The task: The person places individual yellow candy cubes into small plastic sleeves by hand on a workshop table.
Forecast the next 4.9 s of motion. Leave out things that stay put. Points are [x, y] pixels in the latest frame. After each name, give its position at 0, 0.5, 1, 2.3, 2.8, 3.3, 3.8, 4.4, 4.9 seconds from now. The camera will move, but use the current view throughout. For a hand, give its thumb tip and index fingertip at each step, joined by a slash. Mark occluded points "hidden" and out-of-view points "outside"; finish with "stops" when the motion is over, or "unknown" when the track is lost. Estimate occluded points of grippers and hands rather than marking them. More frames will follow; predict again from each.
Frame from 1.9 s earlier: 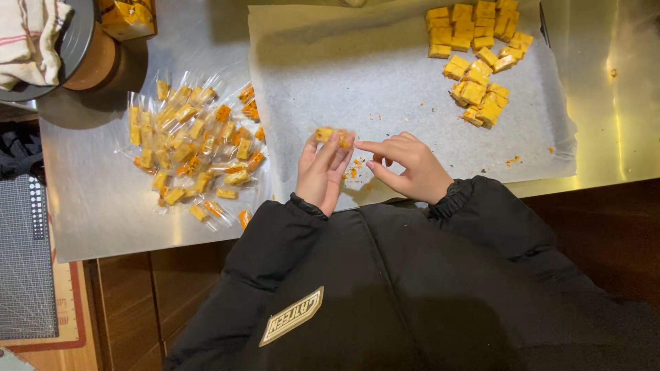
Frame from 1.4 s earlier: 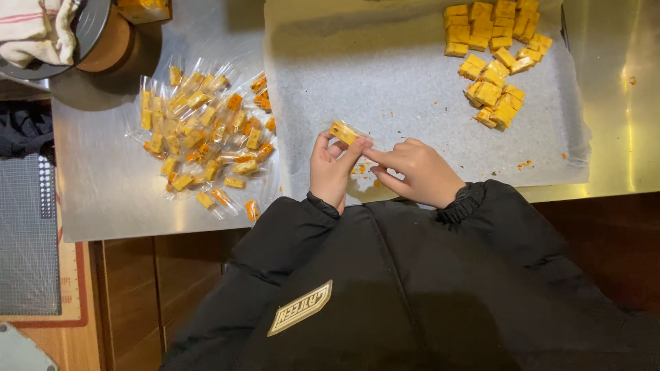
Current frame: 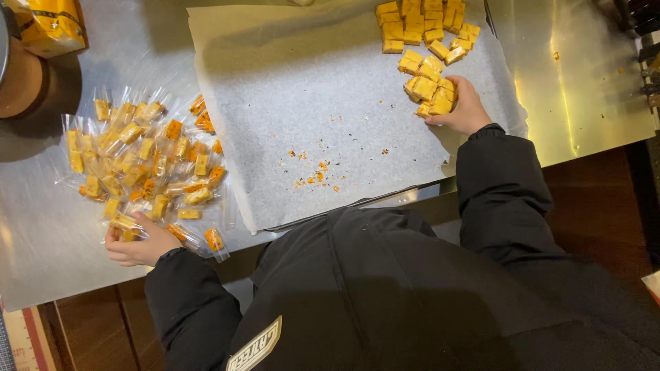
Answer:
clump of yellow candy cubes: [426, 80] [360, 105] [354, 104] [353, 110] stops
yellow candy cube: hidden hidden hidden [333, 153] [320, 174] [322, 176] [314, 173] [283, 172] [279, 188]
yellow candy cube with orange side: hidden hidden hidden [345, 146] [333, 169] [335, 169] [333, 164] [344, 140] [352, 170]
yellow candy cube: hidden hidden hidden [356, 142] [345, 166] [347, 164] [347, 159] [358, 140] hidden
yellow candy cube: hidden hidden hidden [369, 136] [357, 161] [358, 159] [360, 155] [371, 139] hidden
left hand: [133, 213]/[117, 229] [125, 216]/[102, 235] [133, 209]/[98, 222] [344, 186]/[312, 135] [337, 192]/[311, 146] [331, 188]/[302, 148] [324, 186]/[294, 148] [294, 187]/[272, 159] [280, 203]/[270, 185]
right hand: [427, 121]/[446, 79] [359, 145]/[379, 111] [361, 139]/[378, 100] [358, 159]/[361, 118] [340, 184]/[336, 137] [337, 189]/[334, 143] [336, 182]/[340, 139] [345, 155]/[356, 123] [363, 169]/[349, 159]

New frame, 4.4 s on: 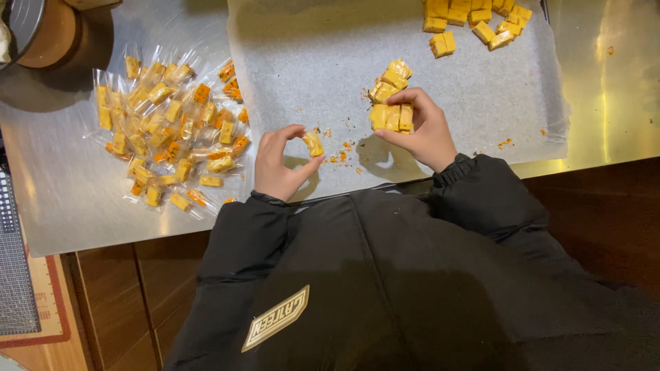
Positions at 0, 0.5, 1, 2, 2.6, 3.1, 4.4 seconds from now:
yellow candy cube: [312, 143] [302, 162] [305, 153] [309, 137] [306, 140] stops
yellow candy cube with orange side: [378, 116] [379, 150] [378, 145] [373, 135] [373, 134] [357, 150] [341, 146]
yellow candy cube: [393, 117] hidden hidden [381, 134] [381, 133] [368, 147] [362, 142]
yellow candy cube: [406, 117] hidden hidden [392, 133] [392, 133] [380, 143] [374, 140]
left hand: [321, 160]/[302, 129] [301, 177]/[294, 157] [308, 169]/[296, 150] [307, 139]/[300, 152] [296, 153]/[305, 147] [360, 171]/[348, 127] [346, 160]/[334, 139]
right hand: [378, 132]/[393, 99] [389, 151]/[377, 139] [381, 154]/[374, 135] [373, 148]/[375, 116] [371, 148]/[373, 115] [362, 172]/[363, 120] [362, 159]/[374, 124]

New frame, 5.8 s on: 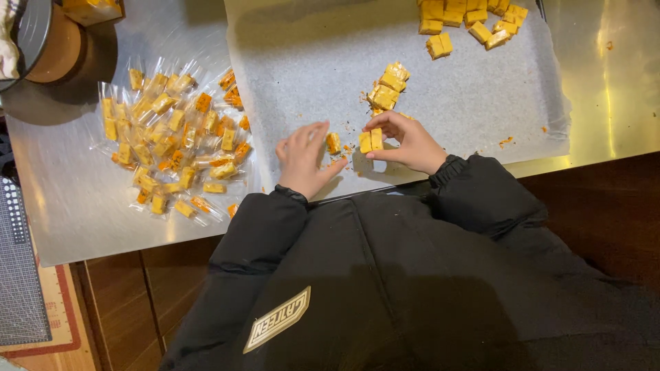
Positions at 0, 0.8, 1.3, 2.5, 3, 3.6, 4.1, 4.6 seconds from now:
yellow candy cube with orange side: [333, 143] [333, 143] [333, 143] [333, 143] [333, 143] [335, 144] [333, 146] [341, 129]
yellow candy cube: [365, 142] [350, 153] [343, 156] [325, 175] [322, 170] [320, 172] [314, 167] [316, 165]
yellow candy cube: [376, 139] [363, 149] [364, 150] [371, 158] [373, 153] hidden hidden [374, 153]
left hand: [347, 162]/[328, 124] [353, 166]/[345, 145] [346, 168]/[341, 149] [325, 189]/[316, 170] [327, 171]/[317, 163] [319, 181]/[315, 172] [316, 170]/[309, 164] [314, 169]/[305, 169]
right hand: [366, 159]/[368, 125] [360, 167]/[364, 124] [366, 164]/[369, 124] [367, 173]/[371, 155] [372, 170]/[377, 148] [340, 148]/[335, 137] [340, 151]/[343, 143] [353, 117]/[357, 119]

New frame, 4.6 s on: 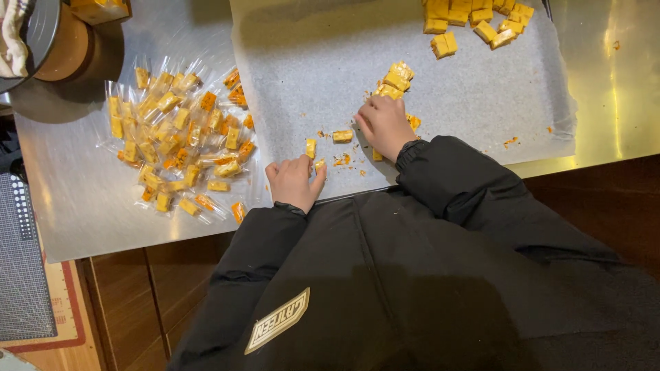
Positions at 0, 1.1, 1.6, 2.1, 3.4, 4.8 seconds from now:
speckled yellow candy cube: hidden [411, 125] [423, 101] [362, 152] [312, 119] [306, 120]
yellow candy cube: [414, 122] [419, 121] [432, 95] [377, 144] [374, 110] [369, 121]
yellow candy cube: [391, 123] [391, 123] [391, 123] hidden hidden [408, 122]
yellow candy cube: [398, 121] [398, 121] [398, 121] hidden hidden [413, 114]
left hand: [318, 169]/[309, 168] [328, 164]/[324, 162] [347, 165]/[347, 154] [373, 170]/[352, 122] [321, 131]/[303, 115] [309, 128]/[300, 124]
right hand: [358, 117]/[362, 119] [414, 138]/[422, 114] [426, 112]/[436, 87] [380, 162]/[380, 122] [371, 125]/[377, 102] [410, 128]/[413, 107]

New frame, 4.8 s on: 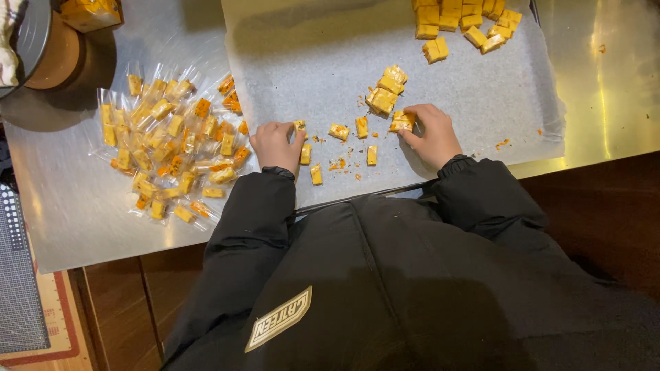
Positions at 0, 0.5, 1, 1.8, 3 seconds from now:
yellow candy cube: [400, 127] [364, 148] [347, 145] [341, 150] [325, 151]
yellow candy cube: [404, 118] [366, 137] [359, 139] [360, 147] [362, 152]
left hand: [302, 133]/[293, 129] [360, 167]/[341, 123] [344, 153]/[335, 131] [351, 161]/[335, 140] [327, 165]/[313, 143]
right hand: [402, 132]/[404, 112] [369, 156]/[369, 115] [364, 157]/[363, 131] [358, 163]/[361, 135] [358, 168]/[359, 145]

